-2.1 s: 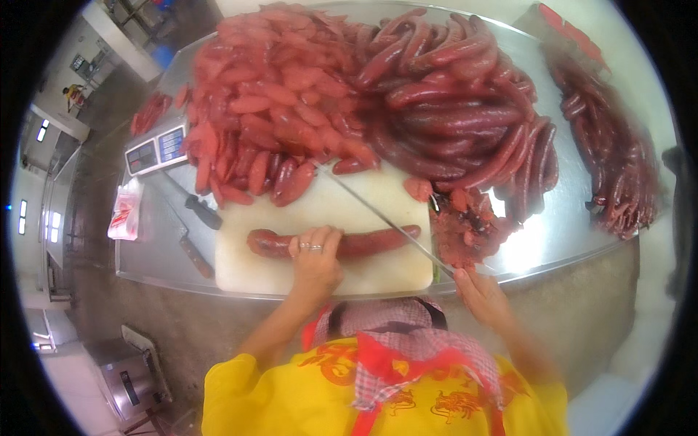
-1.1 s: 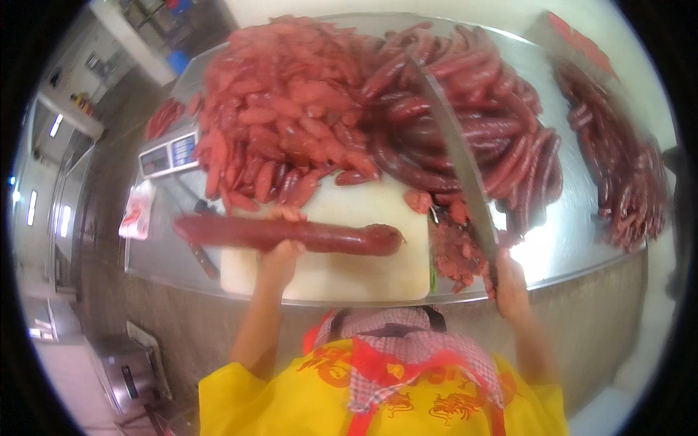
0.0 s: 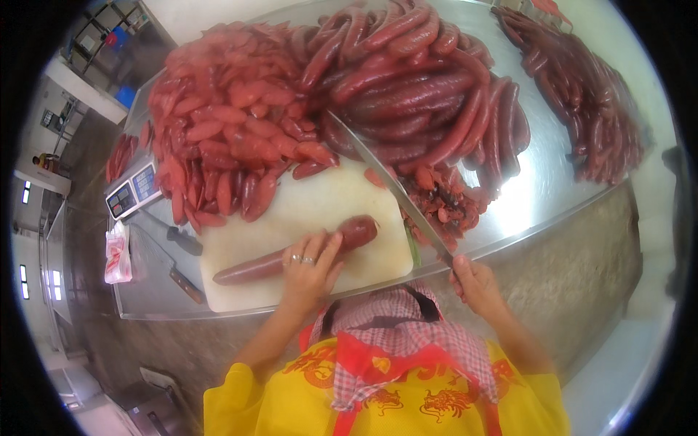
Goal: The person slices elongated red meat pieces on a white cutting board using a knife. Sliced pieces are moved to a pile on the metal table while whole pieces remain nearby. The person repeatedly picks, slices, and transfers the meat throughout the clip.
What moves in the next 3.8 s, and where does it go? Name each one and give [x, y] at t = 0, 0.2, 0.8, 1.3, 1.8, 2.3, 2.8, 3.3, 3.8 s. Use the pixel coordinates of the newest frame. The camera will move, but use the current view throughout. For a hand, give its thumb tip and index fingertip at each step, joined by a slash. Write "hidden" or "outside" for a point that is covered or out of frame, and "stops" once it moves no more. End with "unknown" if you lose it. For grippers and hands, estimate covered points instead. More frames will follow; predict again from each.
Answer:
long knife with wooden handle: [401, 196] [391, 204] [383, 230] [392, 214] [389, 235] [393, 254] [398, 267] [347, 249] [311, 239]
long thick red sausage: [300, 255] [297, 241] [303, 249] [304, 244] [304, 259] [302, 257] [290, 259] [285, 258] [283, 258]
left hand: [340, 264]/[335, 231] [341, 242]/[319, 207] [357, 254]/[335, 223] [292, 269]/[275, 235] [346, 268]/[330, 244] [347, 267]/[337, 258] [347, 266]/[337, 257] [339, 268]/[327, 257] [337, 270]/[323, 259]
right hand: [457, 255]/[454, 283] [449, 257]/[448, 284] [449, 257]/[456, 267] [455, 248]/[450, 260] [451, 259]/[461, 271] [456, 263]/[476, 269] [463, 285]/[481, 287] [414, 268]/[430, 272] [376, 264]/[386, 262]

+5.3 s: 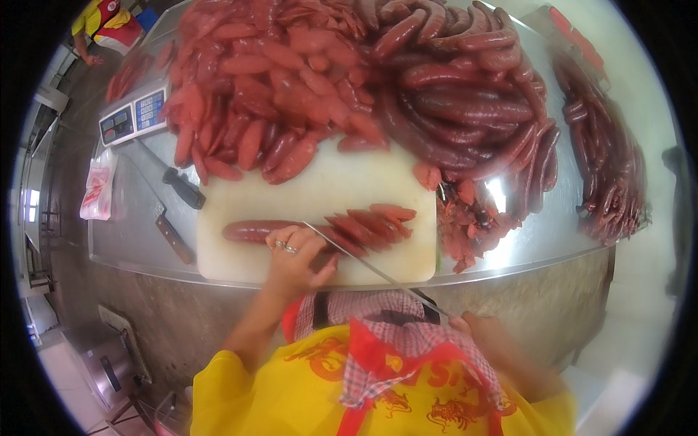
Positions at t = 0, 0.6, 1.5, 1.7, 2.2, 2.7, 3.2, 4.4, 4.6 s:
long knife with wooden handle: [390, 279] [382, 278] [331, 255] [294, 230] [351, 251] [347, 259] [373, 284] [328, 269] [353, 288]
long thick red sausage: [275, 233] [269, 235] [265, 241] [264, 237] [304, 247] [298, 244] [289, 245] [277, 253] [280, 252]
left hand: [329, 257]/[324, 243] [318, 257]/[311, 243] [306, 261]/[296, 251] [302, 258]/[290, 246] [320, 258]/[303, 242] [324, 266]/[319, 254] [315, 264]/[310, 252] [294, 262]/[287, 249] [295, 262]/[288, 250]
right hand: [448, 322]/[455, 323] [446, 323]/[453, 322] [378, 284]/[397, 293] [341, 264]/[363, 270] [411, 290]/[420, 298] [398, 299]/[417, 303] [433, 331]/[451, 336] [393, 306]/[406, 312] [412, 329]/[428, 337]

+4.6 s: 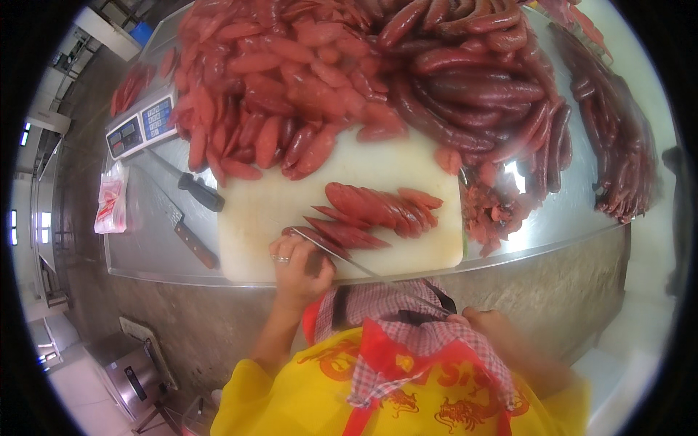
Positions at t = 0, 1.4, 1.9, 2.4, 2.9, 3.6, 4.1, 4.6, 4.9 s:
long knife with wooden handle: [382, 279] [446, 215] [432, 248] [339, 39] [414, 71] [495, 120] [524, 136] [528, 150] [532, 151]
bunch of red sausage slices: [369, 215] [376, 217] [376, 199] outside outside hidden hidden hidden hidden
oval red sausage slice: [421, 198] [421, 198] [421, 198] [421, 198] [421, 198] [408, 156] outside hidden hidden
small red sausage scrap: [448, 160] [448, 160] [448, 160] [448, 160] [448, 160] [448, 160] [448, 160] [443, 171] [488, 207]
left hand: [322, 258]/[314, 245] [323, 219]/[299, 208] [396, 206]/[333, 184] outside outside [396, 170]/[418, 163] outside [433, 190]/[422, 165] [486, 205]/[480, 169]
right hand: [444, 317]/[459, 324] [492, 252]/[491, 287] [460, 246]/[467, 283] [372, 37]/[380, 102] [454, 118]/[443, 164] [517, 189]/[480, 223] [538, 208]/[496, 237] [538, 212]/[496, 240] [538, 214]/[497, 238]

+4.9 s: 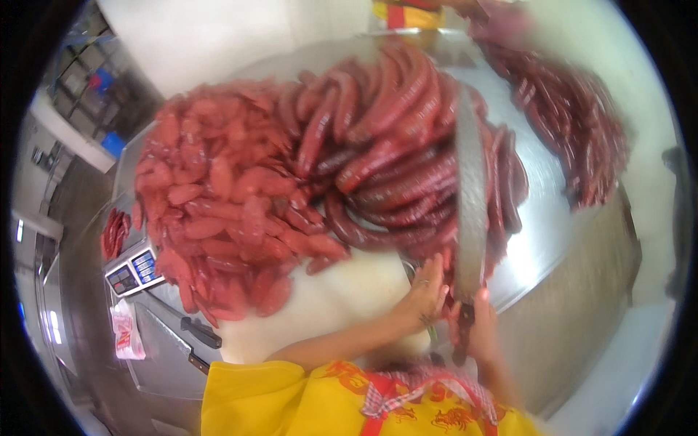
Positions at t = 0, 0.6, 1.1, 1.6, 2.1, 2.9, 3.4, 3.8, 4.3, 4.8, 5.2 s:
long knife with wooden handle: [471, 223] [504, 223] [515, 204] [383, 312] [405, 343] [417, 310] [442, 310] [434, 345] [427, 335] [430, 336] [451, 322]
dark red sausage: hidden [295, 102] [229, 107] [318, 333] [317, 338] [313, 331] [312, 313] stops
dark red sausage end piece: hidden hidden hidden hidden hidden [378, 293] [397, 292] [401, 308] [396, 308] [404, 310] [389, 268]
left hand: [443, 284]/[430, 252] [297, 100]/[290, 97] [248, 121]/[236, 100] [339, 351]/[327, 339] [361, 352]/[356, 351] [361, 334]/[353, 323] [398, 303]/[387, 282] [400, 315]/[390, 309] [395, 313]/[387, 308] [408, 315]/[396, 294] [391, 283]/[383, 265]
right hand: [488, 286]/[455, 318] [514, 283]/[478, 303] [514, 280]/[476, 302] [450, 338]/[457, 343] [467, 352]/[485, 349] [470, 344]/[473, 356] [475, 358]/[467, 376] [465, 382]/[472, 387] [457, 374]/[464, 378] [460, 374]/[453, 395] [478, 362]/[472, 380]

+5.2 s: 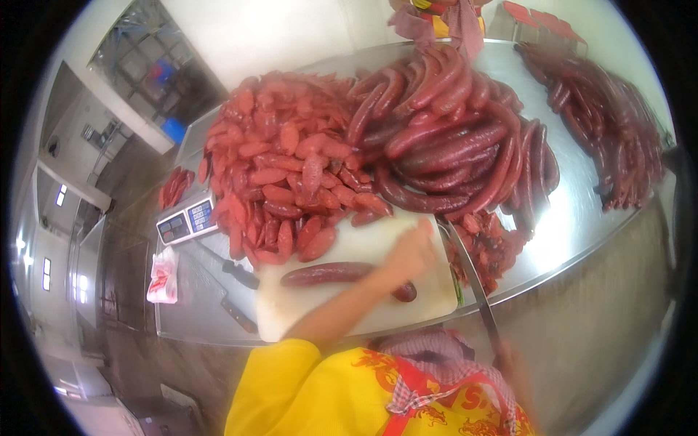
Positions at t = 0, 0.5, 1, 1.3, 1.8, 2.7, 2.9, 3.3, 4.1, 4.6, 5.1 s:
long knife with wooden handle: [480, 296] [458, 278] [425, 298] [418, 282] [412, 289] [433, 289] [426, 270] [447, 286] [432, 298] [381, 282] [417, 298]
dark red sausage: [349, 272] [348, 277] [356, 297] [361, 295] [360, 293] [363, 285] [364, 285] [364, 286] [364, 299] [355, 300] [354, 300]
left hand: [426, 244]/[420, 226] [373, 296]/[380, 262] [396, 297]/[385, 274] [401, 292]/[391, 271] [393, 291]/[384, 279] [408, 278]/[390, 274] [412, 276]/[390, 273] [407, 281]/[389, 266] [404, 308]/[401, 302] [404, 305]/[399, 302] [399, 307]/[394, 302]
right hand: [503, 341]/[494, 365] [495, 329]/[490, 350] [466, 339]/[481, 337] [451, 327]/[465, 328] [447, 334]/[467, 334] [459, 334]/[469, 342] [450, 319]/[457, 332] [482, 325]/[472, 360] [493, 320]/[505, 326] [437, 299]/[452, 300] [471, 317]/[486, 321]

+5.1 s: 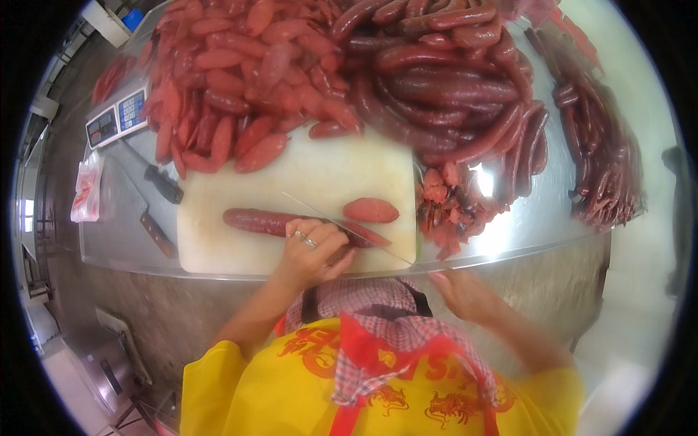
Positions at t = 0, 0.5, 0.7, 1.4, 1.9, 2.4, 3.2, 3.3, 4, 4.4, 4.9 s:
long knife with wooden handle: [369, 241] [385, 262] [320, 220] [288, 212] [326, 244] [357, 272] [266, 222] [267, 225] [272, 234] [283, 246] [305, 266]
dark red sausage: [292, 227] [277, 226] [277, 226] [270, 226] [262, 226] [256, 226] [253, 230] [253, 229] [243, 229] [241, 233] [237, 234]
left hand: [349, 249]/[345, 244] [331, 250]/[326, 245] [332, 249]/[327, 243] [316, 250]/[310, 243] [304, 252]/[299, 243] [287, 249]/[281, 239] [271, 249]/[266, 240] [269, 249]/[264, 240] [254, 243]/[247, 232] [253, 241]/[247, 230] [248, 241]/[241, 230]
right hand: [428, 279]/[440, 286] [447, 298]/[457, 303] [382, 260]/[388, 257] [353, 258]/[354, 247] [383, 286]/[392, 282] [428, 324]/[441, 326] [326, 276]/[348, 275] [325, 275]/[347, 273] [326, 268]/[352, 283] [333, 282]/[358, 294] [360, 303]/[384, 310]

